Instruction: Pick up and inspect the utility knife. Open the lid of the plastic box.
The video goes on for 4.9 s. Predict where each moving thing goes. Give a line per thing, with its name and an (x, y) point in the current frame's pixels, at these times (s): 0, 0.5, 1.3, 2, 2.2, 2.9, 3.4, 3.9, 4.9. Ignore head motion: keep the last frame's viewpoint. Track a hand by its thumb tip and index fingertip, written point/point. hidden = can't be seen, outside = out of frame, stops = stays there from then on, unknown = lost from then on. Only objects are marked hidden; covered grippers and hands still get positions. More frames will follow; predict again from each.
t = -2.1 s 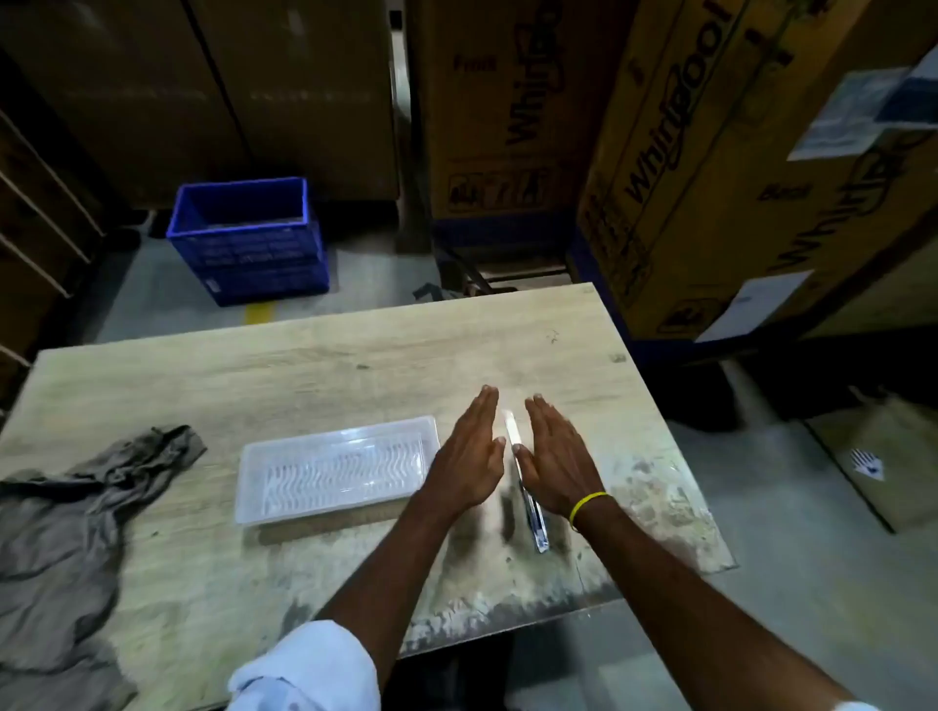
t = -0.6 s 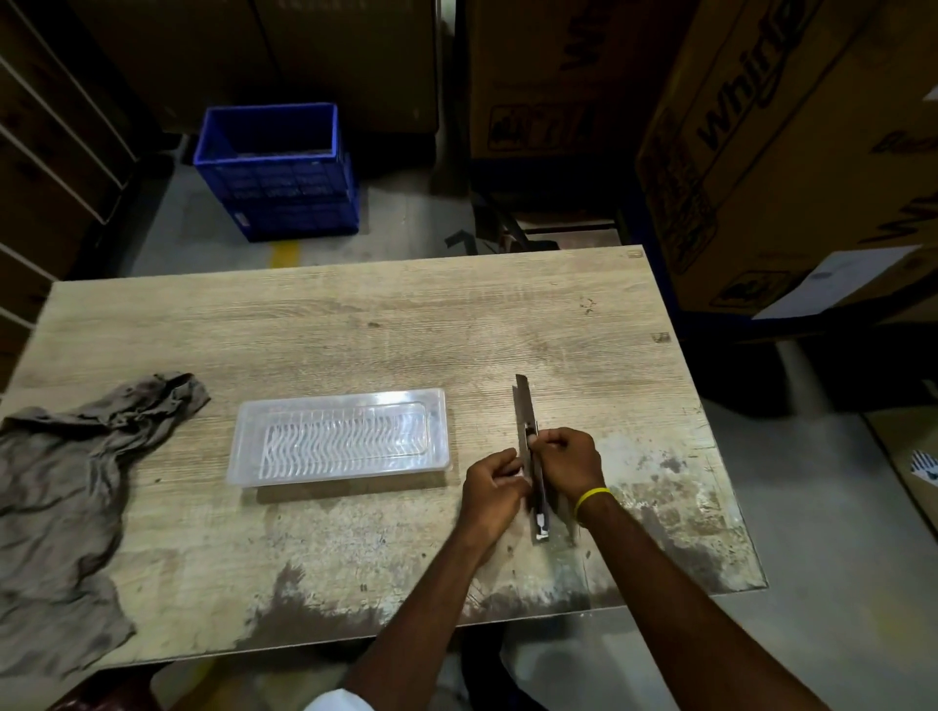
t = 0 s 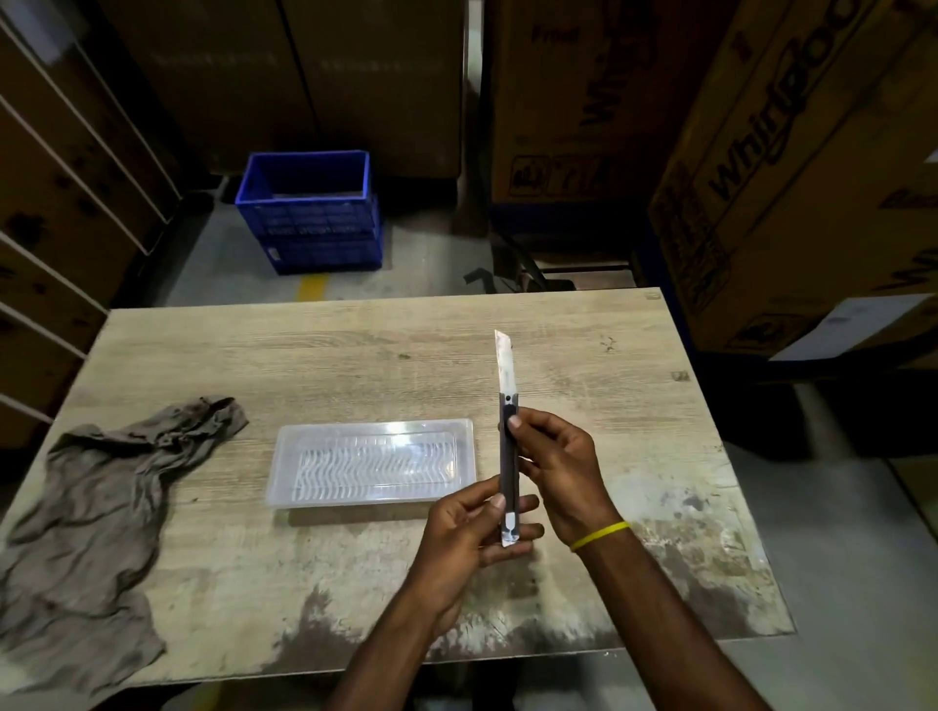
silver and black utility knife: (509, 457) (483, 457) (440, 453) (434, 460) (434, 474) (555, 484) (568, 512) (561, 509) (534, 513)
left hand: (501, 498)/(514, 478) (473, 493)/(492, 472) (439, 484)/(453, 468) (394, 443)/(394, 441) (376, 423)/(381, 409) (504, 491)/(500, 487) (520, 518)/(518, 491) (522, 534)/(531, 523) (344, 536)/(326, 437)
right hand: (510, 423)/(504, 418) (482, 432)/(477, 414) (449, 477)/(440, 454) (450, 491)/(439, 459) (465, 499)/(442, 473) (611, 486)/(620, 475) (618, 525)/(624, 520) (610, 512)/(618, 509) (434, 476)/(460, 486)

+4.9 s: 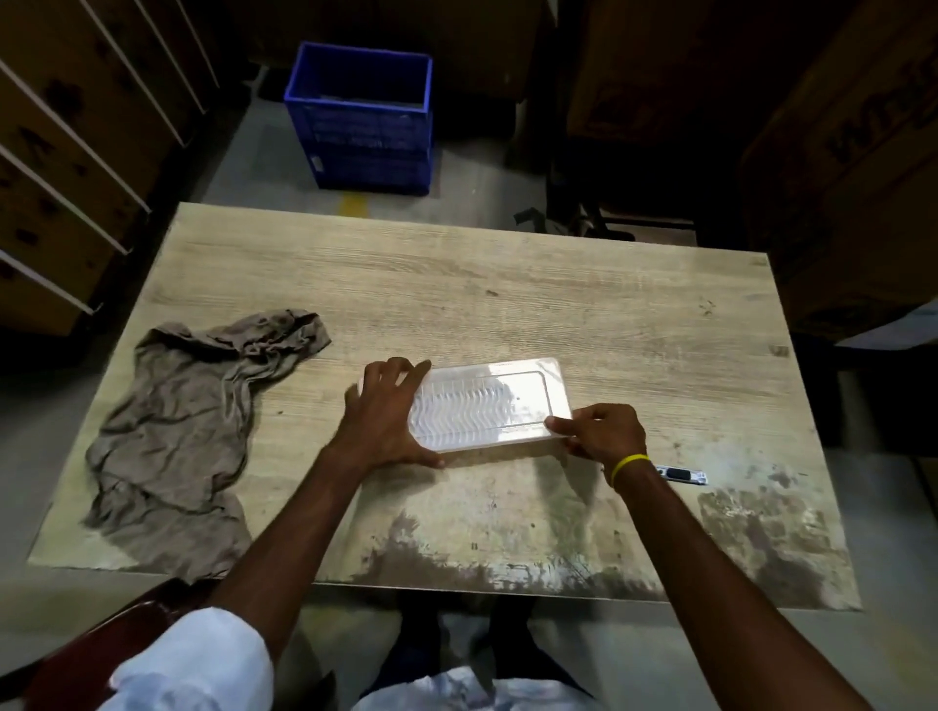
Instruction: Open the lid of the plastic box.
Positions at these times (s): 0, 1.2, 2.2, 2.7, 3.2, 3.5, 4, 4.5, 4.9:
clear plastic box with wavy insert: (476, 410) (492, 437) (476, 439) (476, 440) (475, 433) (465, 424) (435, 423) (441, 432) (441, 432)
clear plastic lid: (476, 405) (489, 430) (478, 433) (477, 434) (473, 425) (494, 443) (564, 414) (543, 409) (541, 408)
left hand: (450, 468)/(424, 367) (476, 500)/(428, 410) (435, 505)/(347, 420) (402, 471)/(355, 409) (429, 508)/(385, 444) (427, 508)/(369, 425) (442, 514)/(360, 463) (481, 526)/(382, 485) (481, 522)/(386, 485)
right hand: (540, 421)/(565, 434) (533, 393)/(546, 370) (390, 477)/(367, 439) (391, 484)/(364, 443) (396, 468)/(365, 452) (437, 493)/(407, 500) (611, 475)/(583, 460) (562, 502)/(549, 487) (627, 464)/(624, 455)

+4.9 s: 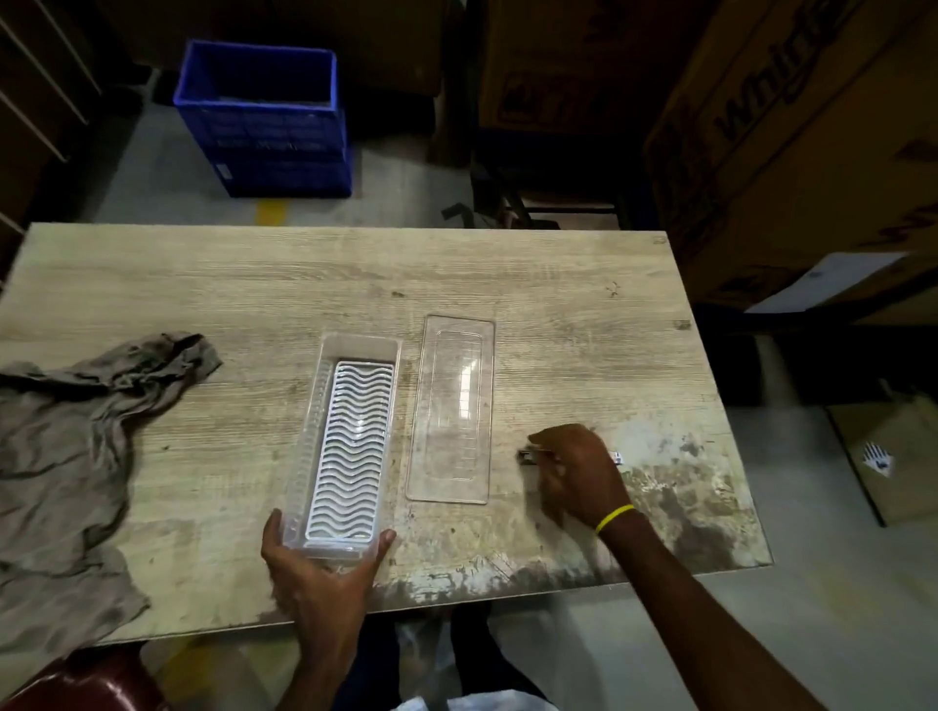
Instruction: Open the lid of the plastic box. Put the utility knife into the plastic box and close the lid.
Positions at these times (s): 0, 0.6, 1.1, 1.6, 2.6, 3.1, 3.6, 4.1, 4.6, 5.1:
silver and black utility knife: (569, 457) (568, 458) (560, 446) (425, 419) (351, 433) (359, 438) (360, 451) (360, 451) (389, 441) (407, 430)
clear plastic box with wavy insert: (347, 447) (350, 441) (347, 444) (358, 444) (362, 448) (363, 446) (364, 450) (365, 450) (394, 439) (402, 428)
clear plastic lid: (453, 409) (453, 409) (453, 409) (453, 409) (453, 409) (453, 409) (453, 409) (456, 407) (493, 360) (418, 394)
left hand: (393, 537)/(284, 513) (395, 533)/(284, 507) (368, 532)/(288, 500) (304, 479)/(312, 469) (319, 488)/(325, 483) (321, 488)/(326, 482) (320, 488)/(324, 480) (320, 489)/(324, 481) (365, 483)/(363, 471) (336, 370)/(329, 371)
right hand: (539, 456)/(537, 446) (566, 469)/(567, 462) (554, 460)/(570, 454) (409, 418)/(423, 410) (359, 443)/(369, 429) (366, 442)/(373, 428) (463, 410)/(499, 406) (476, 435)/(492, 441) (513, 375)/(513, 374) (443, 437)/(444, 411)

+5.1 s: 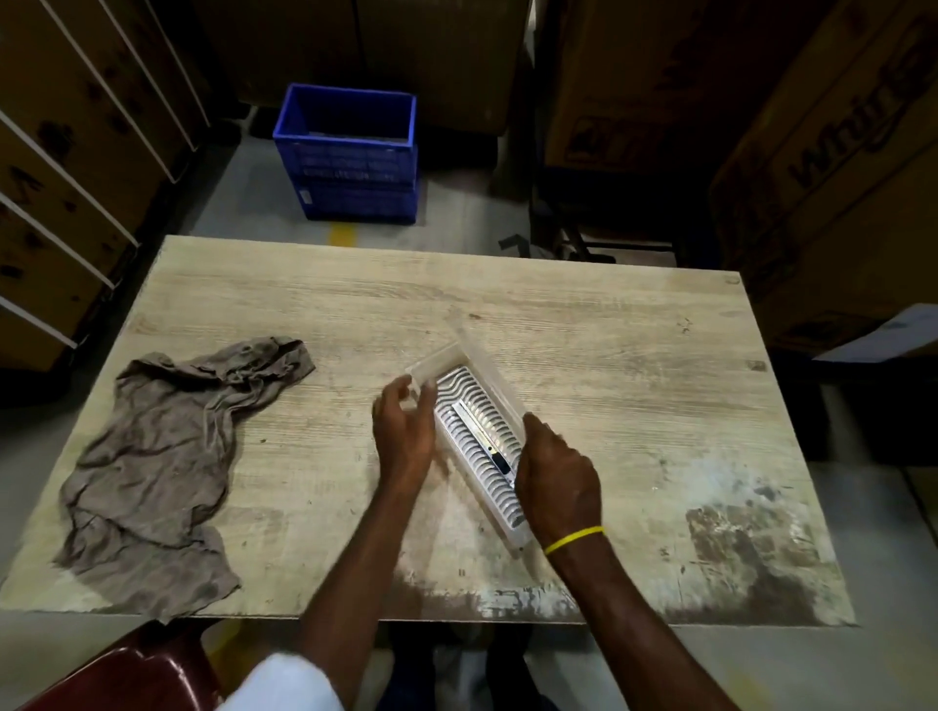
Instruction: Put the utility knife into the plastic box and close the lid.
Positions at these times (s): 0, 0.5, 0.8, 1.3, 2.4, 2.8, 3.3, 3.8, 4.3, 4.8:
silver and black utility knife: (487, 444) (474, 437) (474, 437) hidden (491, 433) (488, 432) (488, 432) (488, 432) (488, 432) (483, 391)
clear plastic box with wavy insert: (485, 441) (491, 437) (490, 437) (490, 440) (493, 431) (496, 430) (496, 428) (494, 433) (494, 433) (490, 387)
clear plastic lid: (503, 410) (498, 429) (497, 433) (494, 436) (493, 426) (496, 425) (496, 424) (494, 427) (494, 427) (490, 379)
left hand: (432, 381)/(418, 383) (431, 357)/(417, 359) (428, 368)/(415, 368) (413, 377)/(403, 381) (398, 442)/(392, 437) (413, 364)/(407, 379) (411, 363)/(410, 380) (480, 408)/(481, 371) (409, 412)/(374, 387) (398, 405)/(378, 383)
right hand: (528, 453)/(527, 429) (488, 509)/(482, 472) (477, 510)/(475, 478) (503, 512)/(533, 462) (581, 473)/(586, 468) (582, 398)/(585, 411) (584, 390)/(583, 411) (500, 424)/(507, 386) (569, 434)/(602, 410) (579, 411)/(578, 399)

